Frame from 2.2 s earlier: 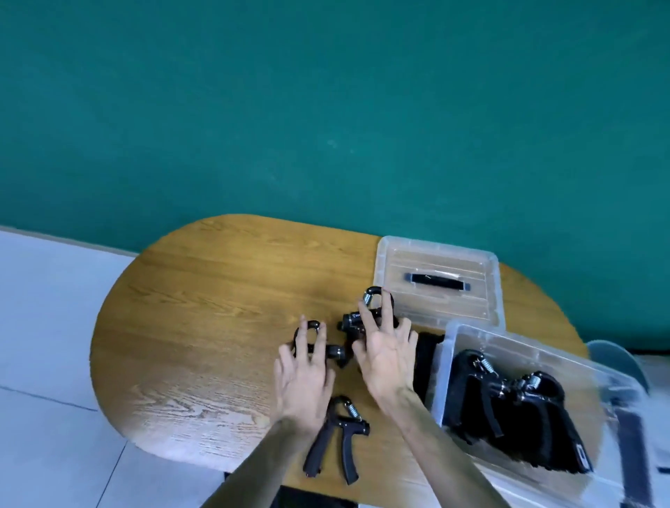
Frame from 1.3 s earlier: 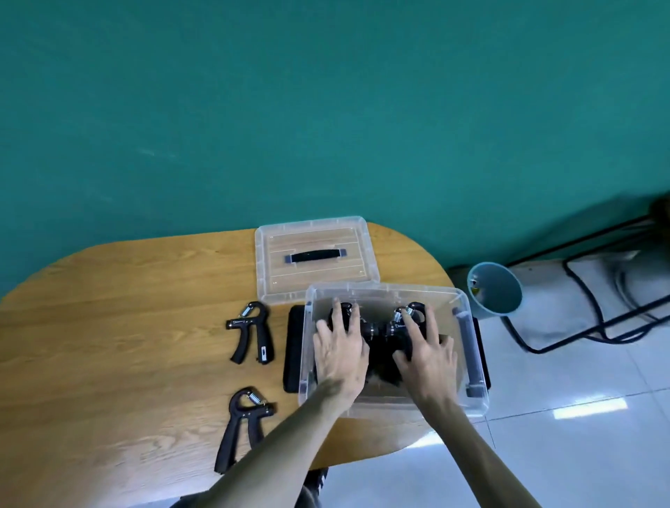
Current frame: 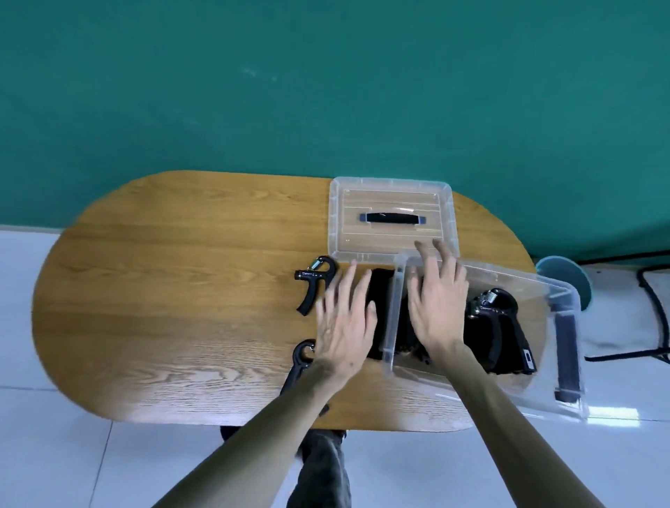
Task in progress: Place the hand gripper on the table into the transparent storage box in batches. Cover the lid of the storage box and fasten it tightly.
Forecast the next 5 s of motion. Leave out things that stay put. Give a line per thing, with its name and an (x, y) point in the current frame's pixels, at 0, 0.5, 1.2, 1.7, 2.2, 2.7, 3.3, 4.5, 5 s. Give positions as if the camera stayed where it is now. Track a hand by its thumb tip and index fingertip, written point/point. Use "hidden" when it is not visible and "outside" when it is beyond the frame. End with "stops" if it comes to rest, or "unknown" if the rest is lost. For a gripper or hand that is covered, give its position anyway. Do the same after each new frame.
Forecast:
black hand gripper: (301, 367) (301, 367) (303, 374) (272, 361) (304, 286) (438, 307) (435, 310) stops
black hand gripper: (317, 282) (317, 282) (319, 282) (321, 293) (389, 257) (505, 310) (490, 320) (492, 326) (492, 326)
left hand: (368, 301)/(363, 272) (301, 346)/(286, 322) (323, 388)/(311, 338) (291, 365)/(288, 327) (328, 298)/(323, 257) (452, 315)/(455, 275) (453, 318)/(452, 283) (404, 201)/(390, 182) unknown
right hand: (418, 270)/(421, 245) (318, 283)/(322, 261) (303, 297)/(307, 263) (306, 310)/(306, 272) (374, 279)/(381, 224) (493, 332)/(516, 285) (492, 335)/(502, 299) (456, 210)/(466, 182) unknown

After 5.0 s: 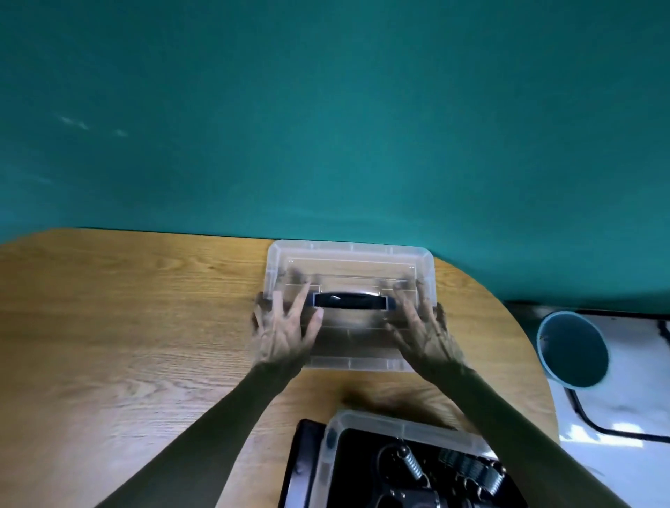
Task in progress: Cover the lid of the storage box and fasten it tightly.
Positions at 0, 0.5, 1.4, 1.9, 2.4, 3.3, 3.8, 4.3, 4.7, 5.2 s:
clear lid with black handle: (353, 299) (358, 296) (462, 321) outside outside outside stops

